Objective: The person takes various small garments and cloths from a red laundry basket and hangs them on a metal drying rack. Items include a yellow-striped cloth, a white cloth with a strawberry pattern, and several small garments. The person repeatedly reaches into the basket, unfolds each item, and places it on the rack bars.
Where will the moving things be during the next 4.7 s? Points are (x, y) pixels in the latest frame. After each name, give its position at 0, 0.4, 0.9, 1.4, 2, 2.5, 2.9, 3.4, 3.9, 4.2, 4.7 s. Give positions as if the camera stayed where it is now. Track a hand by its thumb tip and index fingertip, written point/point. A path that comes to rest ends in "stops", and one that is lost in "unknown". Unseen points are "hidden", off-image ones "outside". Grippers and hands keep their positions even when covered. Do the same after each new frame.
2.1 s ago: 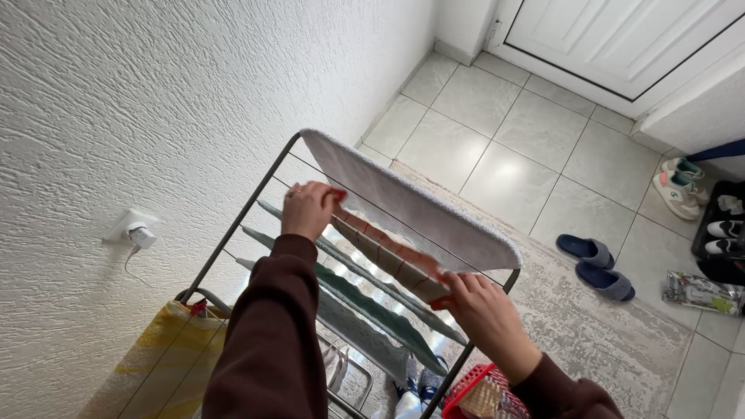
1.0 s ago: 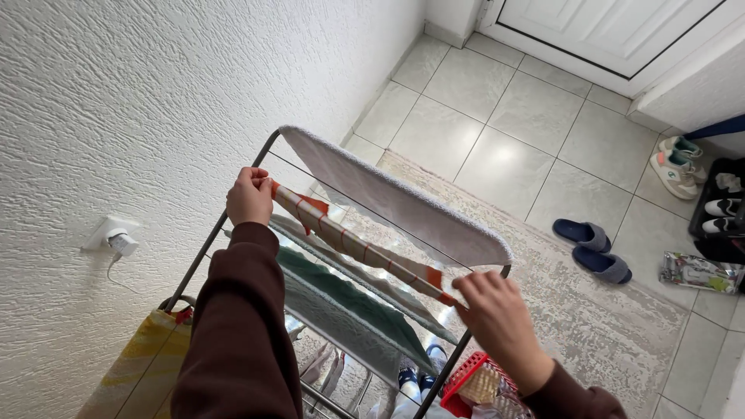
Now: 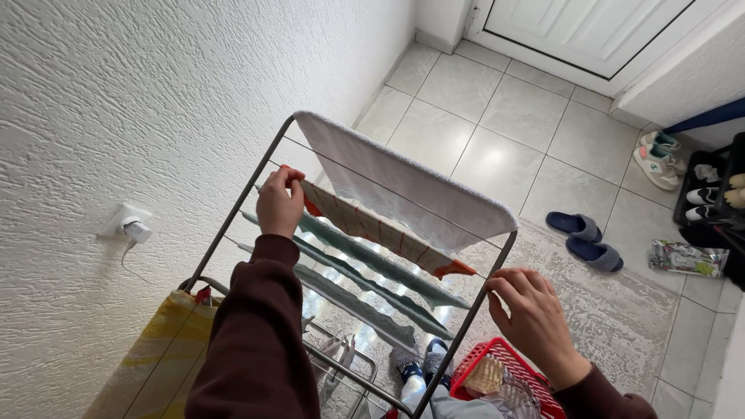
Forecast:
white strawberry-print cloth: hidden hidden hidden hidden outside outside outside outside (509, 416) (495, 412) (486, 410)
small yellow-and-white striped cloth: (485, 375) (485, 375) (485, 375) (485, 375) (485, 375) (485, 375) (485, 375) (485, 375) (485, 375) (485, 375) (471, 402)
left hand: (292, 183)/(301, 180) (312, 202)/(323, 199) (476, 319)/(484, 315) outside outside outside outside outside outside outside outside
right hand: (489, 295)/(488, 287) (517, 322)/(514, 316) (610, 404)/(608, 399) outside outside outside outside outside outside (508, 403)/(505, 398) (486, 413)/(485, 414)

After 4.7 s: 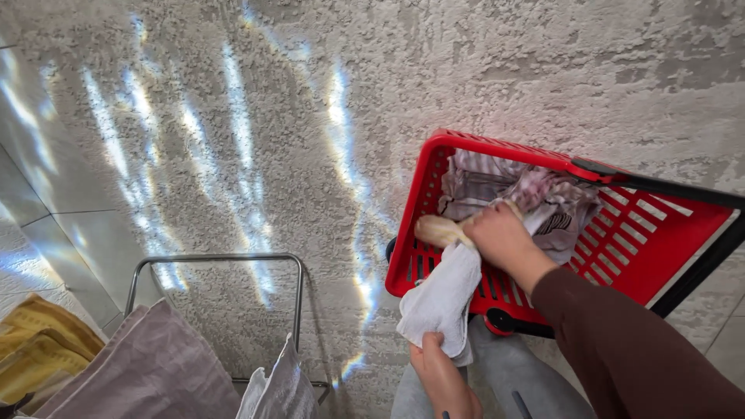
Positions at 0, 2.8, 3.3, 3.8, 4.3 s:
white strawberry-print cloth: (442, 298) hidden outside outside outside
small yellow-and-white striped cloth: (448, 230) outside stops
left hand: (438, 335)/(425, 318) outside outside outside outside
right hand: (479, 235)/(478, 237) outside outside outside unknown

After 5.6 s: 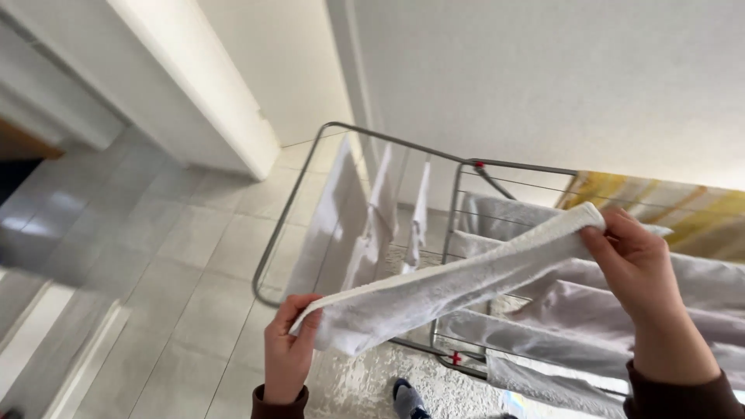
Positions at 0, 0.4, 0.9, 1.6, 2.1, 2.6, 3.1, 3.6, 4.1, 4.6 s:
white strawberry-print cloth: (448, 285) (479, 248) (499, 277) (532, 284) (516, 242) (512, 287) (525, 294) (503, 308) (507, 295) (500, 265)
left hand: (317, 310)/(323, 302) (378, 242)/(384, 240) (453, 280)/(453, 287) (502, 275)/(499, 290) (491, 247)/(488, 245) (543, 320)/(537, 332) (502, 303)/(514, 286) (457, 308)/(456, 300) (460, 283)/(459, 287) (441, 271)/(442, 269)
right hand: (587, 232)/(583, 239) (622, 228)/(613, 223) (569, 274)/(558, 265) (598, 285)/(586, 279) (576, 266)/(566, 262) (538, 294)/(534, 298) (553, 292)/(548, 293) (541, 293)/(531, 293) (550, 292)/(543, 288) (559, 282)/(554, 279)

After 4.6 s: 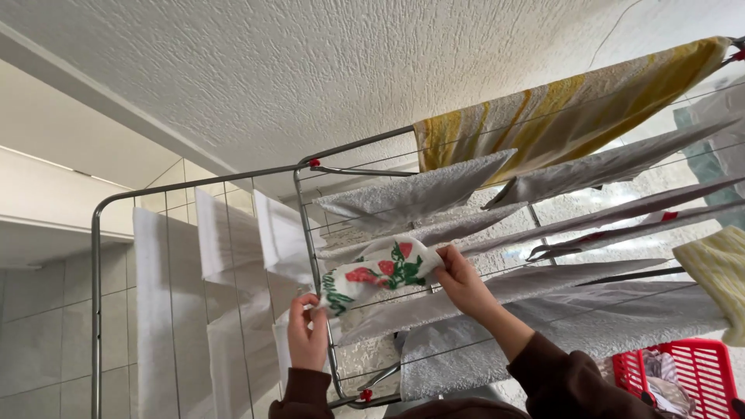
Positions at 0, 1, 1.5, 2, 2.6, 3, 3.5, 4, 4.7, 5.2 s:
left hand: (321, 311)/(321, 307) (330, 276)/(321, 275) (340, 284)/(331, 273) (344, 285)/(353, 275) (326, 282)/(328, 277) (354, 280)/(350, 289) (296, 276)/(297, 264) (327, 293)/(324, 286) (326, 292)/(323, 289) (326, 288)/(319, 288)
right hand: (435, 267)/(430, 265) (440, 275)/(445, 279) (428, 281)/(429, 264) (439, 270)/(425, 265) (438, 266)/(427, 262) (435, 269)/(424, 266) (438, 263)/(427, 254) (443, 262)/(434, 255) (457, 254)/(459, 254) (437, 259)/(440, 257)

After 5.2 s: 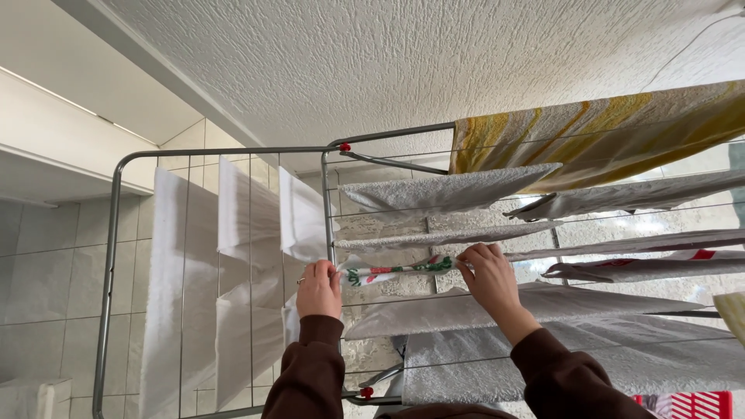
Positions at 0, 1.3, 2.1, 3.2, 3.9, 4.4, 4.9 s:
small yellow-and-white striped cloth: (732, 312) (732, 312) (732, 312) (732, 312) outside (687, 380) (614, 364)
left hand: (339, 276)/(332, 275) (326, 273)/(326, 269) (375, 269)/(384, 265) (450, 319)/(459, 322) (534, 355)/(545, 358) (613, 364)/(598, 325) (553, 323)/(553, 322)
right hand: (458, 264)/(461, 261) (481, 260)/(473, 252) (566, 308)/(552, 301) outside outside outside outside

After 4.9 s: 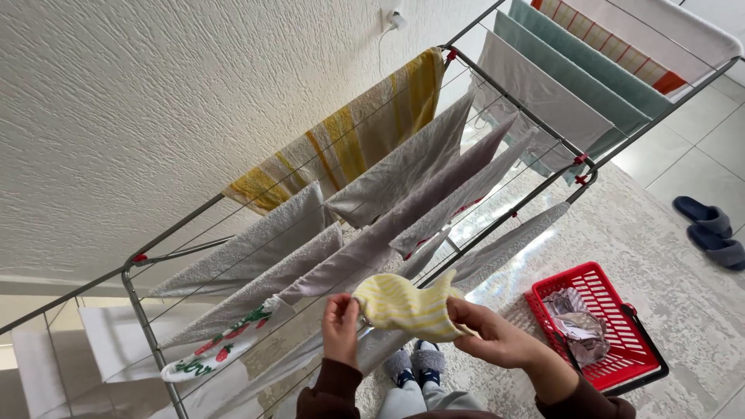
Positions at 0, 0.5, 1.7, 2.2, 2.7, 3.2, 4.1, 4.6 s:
small yellow-and-white striped cloth: (407, 306) (402, 350) (487, 172) (533, 146) (462, 197) (241, 377) outside outside
left hand: (354, 301)/(354, 300) (404, 313)/(403, 309) (343, 199)/(353, 195) (417, 196)/(420, 190) (361, 292)/(359, 283) outside outside outside
right hand: (454, 338)/(446, 332) (401, 319)/(396, 292) (667, 93)/(634, 66) (712, 53)/(692, 34) (532, 52)/(516, 62) (233, 204)/(211, 217) outside outside

